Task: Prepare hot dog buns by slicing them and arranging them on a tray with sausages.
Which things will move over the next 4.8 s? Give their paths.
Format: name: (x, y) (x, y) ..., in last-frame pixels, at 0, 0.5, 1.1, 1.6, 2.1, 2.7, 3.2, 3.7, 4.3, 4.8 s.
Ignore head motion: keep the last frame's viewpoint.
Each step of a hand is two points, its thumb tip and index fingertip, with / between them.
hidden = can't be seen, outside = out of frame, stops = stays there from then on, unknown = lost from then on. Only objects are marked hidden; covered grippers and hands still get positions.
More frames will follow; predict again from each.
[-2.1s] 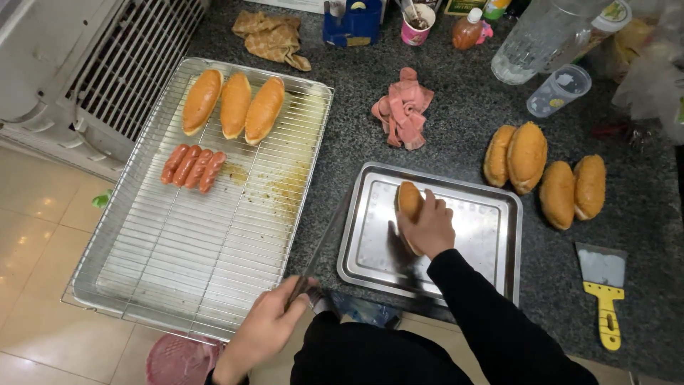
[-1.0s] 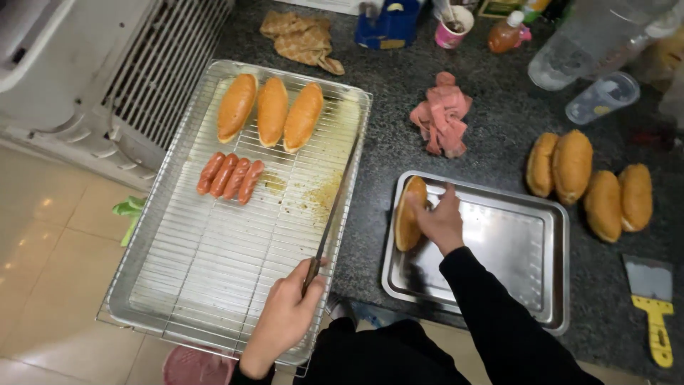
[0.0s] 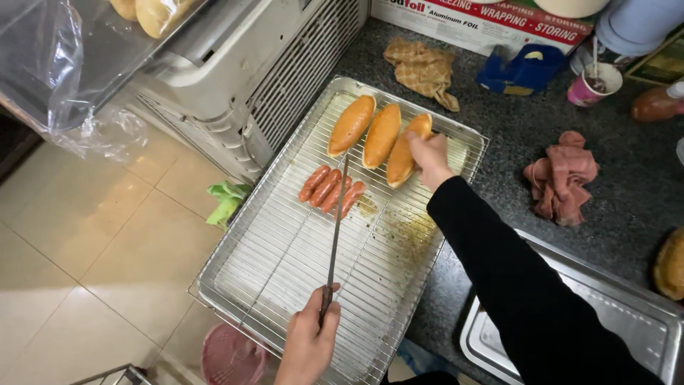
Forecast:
long knife with dark handle: (337, 235) (408, 228) (646, 283) (656, 297) (665, 299) (663, 293) (658, 323) (659, 309) (636, 340) (626, 345)
golden hot dog bun: (407, 150) (465, 177) (636, 289) (659, 304) (671, 305) (681, 311) outside outside outside outside
left hand: (335, 304)/(342, 291) (395, 306)/(399, 287) (608, 359)/(582, 344) (619, 370)/(593, 358) (627, 375)/(604, 360) (628, 370)/(598, 356) outside/(597, 369) (640, 382)/(605, 360) outside/(600, 383) outside
right hand: (410, 131)/(417, 134) (496, 151)/(460, 153) (633, 253)/(594, 245) (634, 265)/(602, 253) (643, 264)/(608, 251) (641, 263)/(602, 260) (660, 262)/(627, 254) (649, 259)/(614, 256) (643, 252)/(611, 250) (650, 252)/(626, 252)

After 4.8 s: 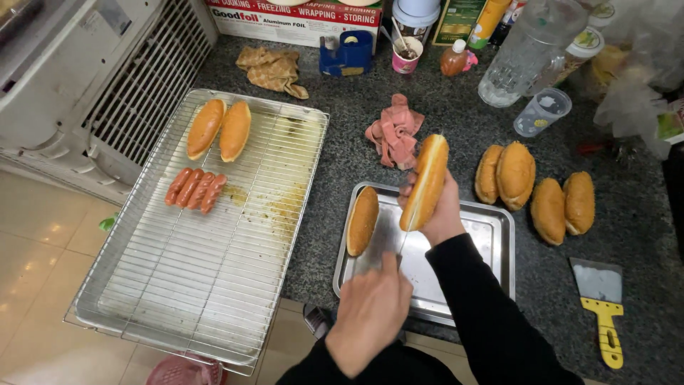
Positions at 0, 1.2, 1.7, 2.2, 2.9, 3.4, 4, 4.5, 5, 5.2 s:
long knife with dark handle: (407, 230) (370, 290) (335, 259) (320, 259) (275, 224) (193, 230) (184, 218) (326, 166) (415, 186) (417, 186)
golden hot dog bun: (425, 183) (441, 200) (403, 228) (383, 224) stops
golden hot dog bun: (235, 130) (235, 130) (235, 130) (235, 130) (235, 130) (237, 131) (231, 130) (342, 170) (414, 194) (415, 193)
left hand: (403, 274)/(393, 272) (332, 355)/(332, 358) (315, 318)/(313, 321) (306, 306)/(310, 300) (263, 290)/(269, 277) (198, 300)/(202, 286) (193, 282)/(199, 269) (318, 236)/(319, 223) (405, 248)/(393, 249) (407, 250)/(395, 252)
right hand: (434, 163)/(418, 167) (463, 181)/(452, 184) (401, 216)/(426, 203) (382, 225)/(399, 212) (344, 163)/(358, 152) (243, 121)/(259, 120) (233, 122)/(249, 112) (374, 149)/(341, 157) (432, 172)/(404, 175) (431, 172)/(404, 175)

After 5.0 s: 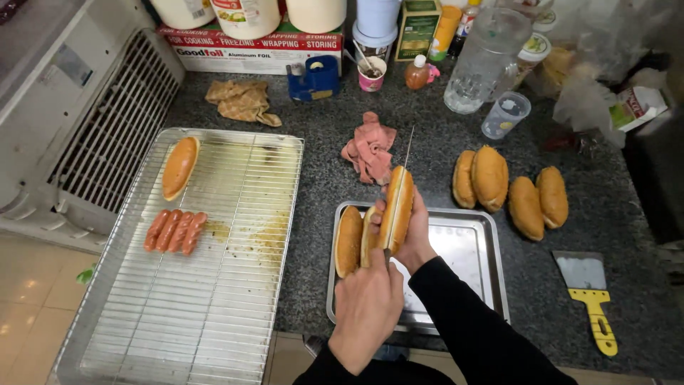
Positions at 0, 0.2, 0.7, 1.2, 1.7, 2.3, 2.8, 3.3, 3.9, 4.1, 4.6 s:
long knife with dark handle: (397, 203) (398, 202) (398, 204) (401, 215) (406, 215) (411, 227) (412, 236) (408, 256) (411, 272) (407, 273) (401, 295)
golden hot dog bun: (397, 210) (397, 209) (398, 205) (403, 207) (405, 213) (411, 219) (417, 220) (415, 225) (424, 220) (422, 220) (428, 212)
left hand: (395, 266)/(383, 268) (397, 268)/(386, 271) (397, 272)/(387, 274) (397, 286)/(385, 277) (404, 280)/(391, 276) (406, 297)/(395, 295) (409, 302)/(397, 301) (408, 305)/(396, 304) (413, 316)/(400, 319) (410, 312)/(399, 309) (397, 348)/(383, 341)
right hand: (411, 185)/(385, 192) (411, 185)/(385, 192) (406, 179)/(390, 187) (413, 181)/(397, 191) (415, 187)/(400, 195) (423, 190)/(401, 202) (428, 192)/(406, 197) (423, 194)/(402, 205) (429, 185)/(414, 199) (429, 188)/(411, 199) (435, 189)/(429, 197)

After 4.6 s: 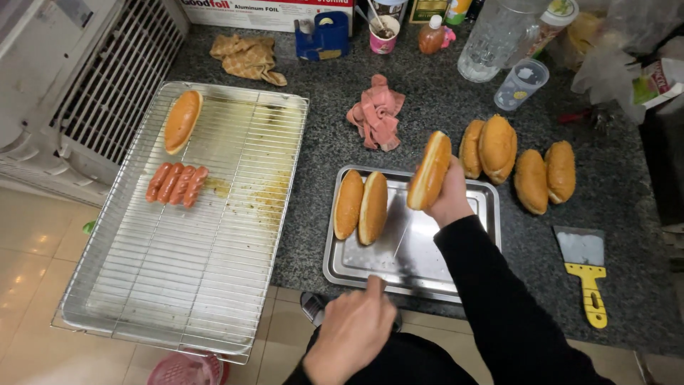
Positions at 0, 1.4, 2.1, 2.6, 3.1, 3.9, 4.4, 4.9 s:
long knife with dark handle: (397, 251) (325, 219) (184, 201) (142, 235) (158, 223) (388, 158) (407, 172) (410, 174)
golden hot dog bun: (430, 171) (390, 206) (408, 216) stops
golden hot dog bun: (183, 121) (183, 121) (183, 121) (192, 121) (196, 108) (389, 169) (403, 180) (407, 178)
left hand: (388, 300)/(376, 294) (310, 275)/(319, 262) (195, 259)/(206, 248) (156, 287)/(169, 272) (170, 278)/(183, 263) (379, 222)/(370, 210) (398, 234)/(388, 234) (402, 237)/(392, 238)
right hand: (440, 153)/(433, 160) (393, 210)/(409, 195) (248, 132)/(255, 123) (189, 113)/(215, 109) (190, 106)/(206, 94) (399, 149)/(380, 156) (414, 159)/(393, 164) (416, 155)/(395, 162)

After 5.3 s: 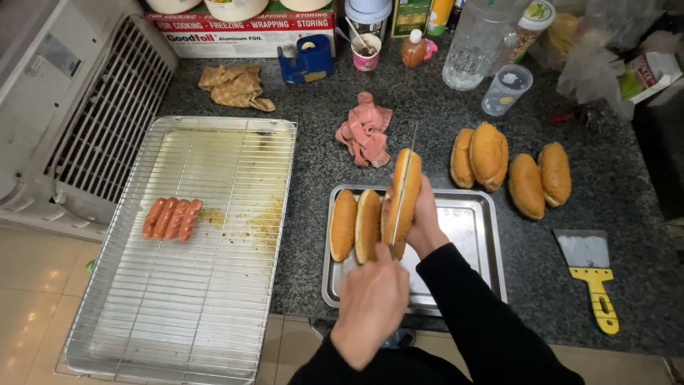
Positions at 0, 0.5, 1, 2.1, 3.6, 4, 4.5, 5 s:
long knife with dark handle: (402, 201) (408, 201) (415, 222) (439, 273) (296, 236) (304, 221) (315, 222) (333, 222)
golden hot dog bun: (403, 197) (408, 196) (418, 198) (443, 199) (426, 238) (422, 229) stops
left hand: (399, 265)/(389, 265) (404, 264)/(392, 244) (413, 275)/(402, 275) (435, 309)/(421, 308) (286, 295)/(280, 276) (305, 268)/(296, 260) (308, 269)/(301, 262) (312, 276)/(294, 259)
right hand: (410, 170)/(394, 178) (414, 174)/(397, 182) (426, 171)/(409, 179) (444, 176)/(433, 182) (431, 208)/(432, 216) (416, 245)/(442, 217) (412, 229)/(431, 219) (481, 165)/(506, 155)

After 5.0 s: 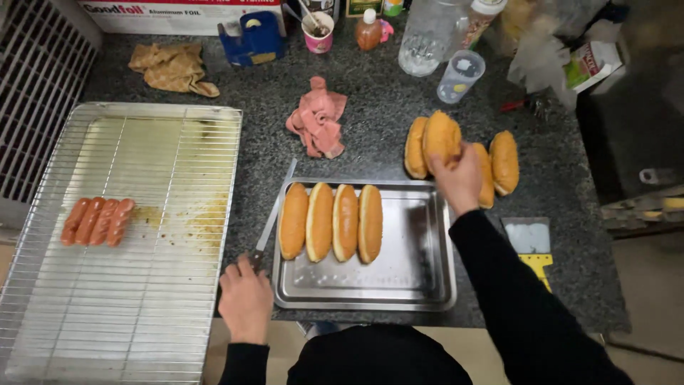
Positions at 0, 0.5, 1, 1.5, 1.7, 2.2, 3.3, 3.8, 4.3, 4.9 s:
golden hot dog bun: (441, 141) (443, 136) (399, 218) stops
golden hot dog bun: (416, 148) (416, 148) (416, 148) (416, 148) (419, 140) (412, 142) (421, 218) stops
golden hot dog bun: hidden hidden (452, 145) (452, 145) (452, 145) (452, 145) (449, 148) (449, 147) (440, 220) (435, 221)
left hand: (263, 274)/(242, 258) (275, 271)/(255, 252) (291, 259)/(277, 236) (284, 270)/(266, 249) (284, 267)/(265, 246) (298, 265)/(280, 242) (317, 261)/(303, 237) (315, 262)/(300, 238) (320, 268)/(308, 242) (320, 274)/(306, 247)
right hand: (433, 155)/(458, 144) (428, 136)/(466, 123) (395, 222)/(413, 204) (429, 146)/(450, 136) (401, 154)/(431, 138) (402, 147)/(438, 119) (440, 145)/(465, 125) (435, 147)/(470, 116) (439, 219)/(459, 192) (465, 199)/(483, 182)

